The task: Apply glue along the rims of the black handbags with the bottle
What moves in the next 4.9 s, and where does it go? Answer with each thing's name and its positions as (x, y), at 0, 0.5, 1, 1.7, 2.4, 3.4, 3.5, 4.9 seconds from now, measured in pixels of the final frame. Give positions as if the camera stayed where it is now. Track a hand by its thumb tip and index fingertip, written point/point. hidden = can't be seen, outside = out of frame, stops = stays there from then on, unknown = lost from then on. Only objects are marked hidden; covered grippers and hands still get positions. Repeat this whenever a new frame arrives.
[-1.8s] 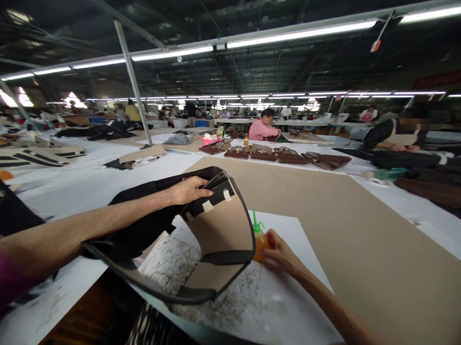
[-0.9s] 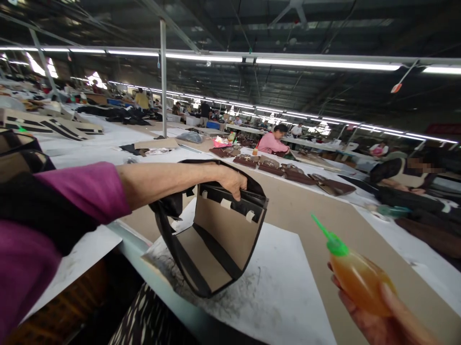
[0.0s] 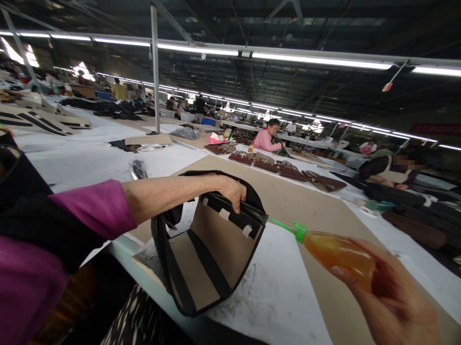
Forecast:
black handbag with tan interior: (209, 242) (208, 243) (209, 243) (212, 240) (214, 238) (216, 237) (217, 237) (197, 227)
amber glue bottle with green nozzle: (337, 256) (330, 257) (330, 257) (319, 276) (318, 292) (283, 319) (281, 321) (262, 239)
left hand: (237, 213)/(236, 214) (236, 214)/(236, 214) (237, 214)/(237, 215) (239, 218)/(239, 219) (239, 219)/(240, 220) (236, 218)/(241, 221) (236, 218)/(242, 221) (217, 206)/(218, 204)
right hand: (339, 266)/(346, 242) (334, 269)/(340, 244) (331, 267)/(340, 243) (324, 287)/(326, 262) (321, 305)/(326, 278) (285, 332)/(289, 302) (282, 332)/(287, 303) (258, 241)/(264, 229)

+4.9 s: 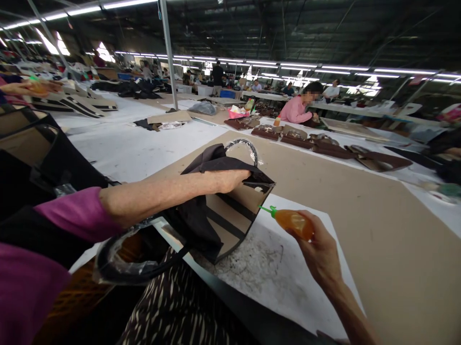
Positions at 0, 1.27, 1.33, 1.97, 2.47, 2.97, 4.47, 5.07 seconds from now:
black handbag with tan interior: (220, 206) (205, 229) stops
amber glue bottle with green nozzle: (294, 224) (288, 247) (290, 249) (284, 263) (278, 282) (272, 309) (272, 336) (275, 309)
left hand: (241, 185)/(242, 183) (227, 206)/(240, 204) (226, 206)/(240, 205) (221, 210)/(228, 209) (220, 210)/(228, 207) (225, 209)/(229, 207) (227, 209)/(243, 206) (224, 210)/(230, 207)
right hand: (289, 226)/(297, 214) (290, 246)/(294, 237) (290, 246)/(294, 238) (285, 263)/(287, 251) (278, 284)/(280, 266) (271, 311)/(274, 287) (274, 340)/(275, 311) (274, 319)/(286, 292)

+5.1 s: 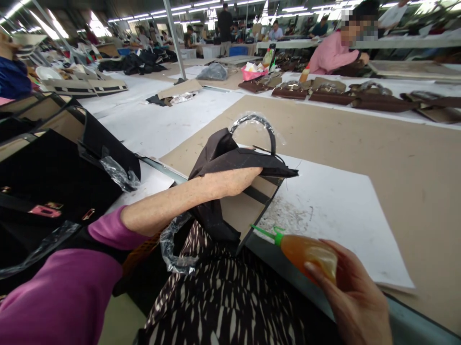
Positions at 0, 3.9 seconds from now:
black handbag with tan interior: (234, 190) (297, 204)
amber glue bottle with green nozzle: (308, 256) outside
left hand: (252, 174)/(256, 171) (264, 186)/(263, 190)
right hand: (309, 263)/(320, 244) outside

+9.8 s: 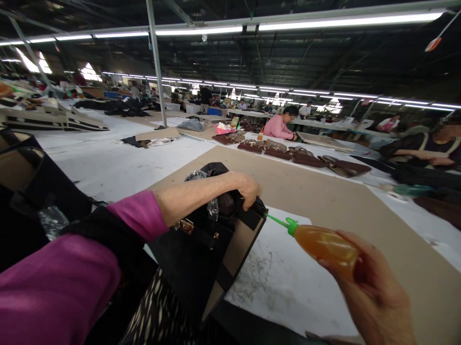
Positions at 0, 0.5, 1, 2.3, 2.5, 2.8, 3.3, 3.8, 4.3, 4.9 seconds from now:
black handbag with tan interior: (207, 241) (210, 239) (210, 237) (208, 203) (204, 196) (195, 208) (187, 217) (185, 221) (179, 227) (180, 228)
amber glue bottle with green nozzle: (325, 247) (314, 264) (301, 282) (300, 286) (297, 267) (280, 256) (274, 244) (268, 256) (266, 264) (267, 267)
left hand: (245, 210)/(250, 209) (245, 210)/(251, 211) (245, 210)/(252, 210) (235, 172)/(243, 173) (230, 177)/(238, 178) (215, 195)/(223, 196) (209, 210)/(218, 206) (203, 216)/(217, 210) (200, 223)/(213, 217) (199, 222)/(214, 217)
right hand: (325, 255)/(335, 235) (317, 272)/(322, 250) (303, 293)/(309, 266) (306, 286)/(302, 266) (301, 268)/(300, 253) (281, 257)/(288, 245) (272, 245)/(282, 234) (267, 258)/(274, 246) (267, 262)/(271, 252) (268, 263)/(270, 254)

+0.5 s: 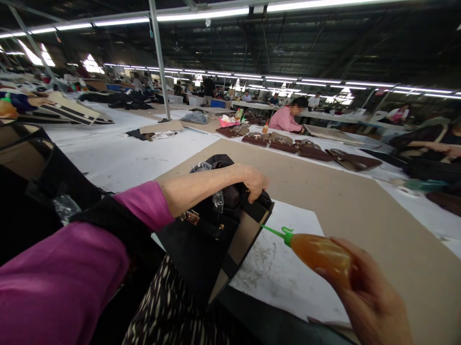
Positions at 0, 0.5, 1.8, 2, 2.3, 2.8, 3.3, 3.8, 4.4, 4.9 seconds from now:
black handbag with tan interior: (215, 230) (215, 228) (214, 195) (210, 188) (201, 199) (192, 209) (191, 211) (185, 217) stops
amber glue bottle with green nozzle: (320, 256) (305, 273) (304, 276) (302, 259) (285, 247) (279, 236) (272, 247) (270, 254) (271, 258) (269, 266)
left hand: (250, 202)/(256, 203) (250, 202)/(257, 203) (241, 164)/(249, 166) (236, 169)/(243, 171) (220, 187)/(228, 188) (214, 202)/(223, 198) (209, 207)/(222, 202) (205, 214)/(219, 208) stops
right hand: (323, 264)/(329, 243) (307, 283)/(314, 258) (310, 277)/(307, 257) (307, 260)/(305, 246) (286, 249)/(293, 237) (277, 237)/(287, 226) (271, 249)/(279, 238) (271, 253)/(275, 243) (272, 253)/(274, 245) (270, 261)/(271, 252)

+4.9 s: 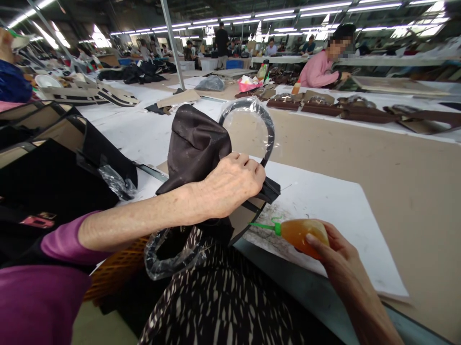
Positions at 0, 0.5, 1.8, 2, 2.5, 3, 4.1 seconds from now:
amber glue bottle with green nozzle: (304, 236) (301, 237) (303, 257) (298, 259) (300, 264) (298, 260) (304, 271)
right hand: (307, 232)/(305, 223) (303, 233)/(304, 224) (305, 255)/(302, 239) (301, 257)/(298, 240) (305, 258)/(295, 245) (302, 255)/(289, 243) (305, 275)/(307, 251)

